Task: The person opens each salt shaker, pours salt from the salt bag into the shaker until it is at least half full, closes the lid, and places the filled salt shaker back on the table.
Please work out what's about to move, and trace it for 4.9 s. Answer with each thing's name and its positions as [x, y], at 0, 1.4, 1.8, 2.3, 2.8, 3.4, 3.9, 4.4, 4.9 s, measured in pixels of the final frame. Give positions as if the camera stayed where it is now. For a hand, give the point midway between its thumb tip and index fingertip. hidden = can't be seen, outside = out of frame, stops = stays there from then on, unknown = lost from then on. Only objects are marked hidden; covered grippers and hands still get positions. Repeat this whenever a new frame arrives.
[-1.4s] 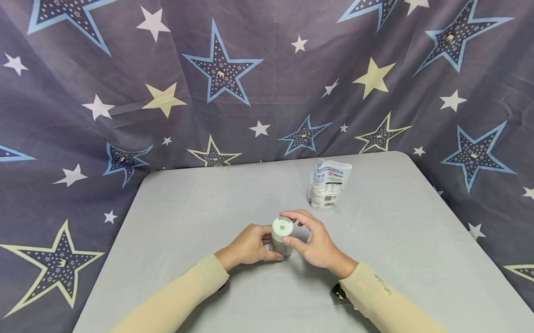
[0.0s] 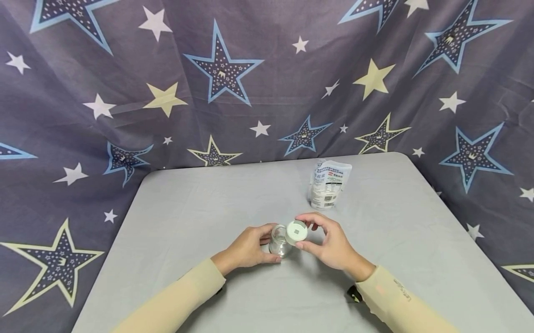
pale green shaker lid: [296, 232] [308, 258] [309, 266] [310, 272] stops
left hand: [275, 242] [247, 228] [242, 226] [240, 224] [238, 224] [235, 221] [239, 216] [247, 209] [259, 198]
right hand: [289, 231] [301, 259] [302, 267] [303, 274] [305, 277] [310, 260] [316, 247] [321, 239] [325, 229]

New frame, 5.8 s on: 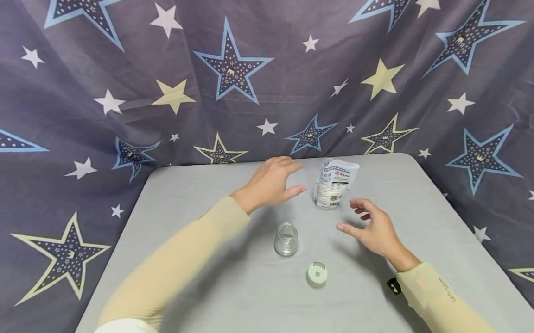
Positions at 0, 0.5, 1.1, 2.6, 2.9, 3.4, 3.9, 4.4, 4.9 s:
white printed salt bag: [335, 184] [335, 184] [335, 184] [335, 187] [335, 188] [333, 189] [331, 193] [327, 200] [325, 206]
left hand: [298, 176] [314, 169] [332, 163] [338, 168] [336, 168] [336, 165] [328, 168] [320, 179] [311, 186]
right hand: [337, 213] [341, 205] [338, 197] [326, 196] [326, 196] [323, 198] [320, 205] [320, 212] [322, 218]

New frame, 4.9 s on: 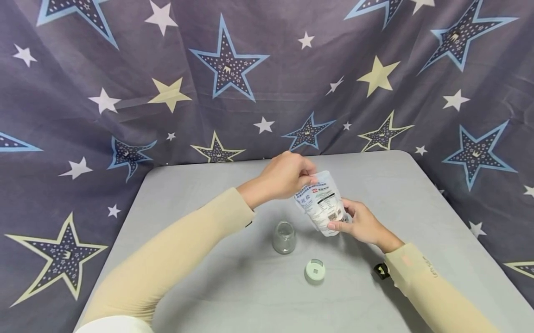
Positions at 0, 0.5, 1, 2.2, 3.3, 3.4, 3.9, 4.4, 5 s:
white printed salt bag: [322, 203] [319, 209] [317, 213] stops
left hand: [308, 183] [300, 188] [290, 202] [278, 213] [273, 215] stops

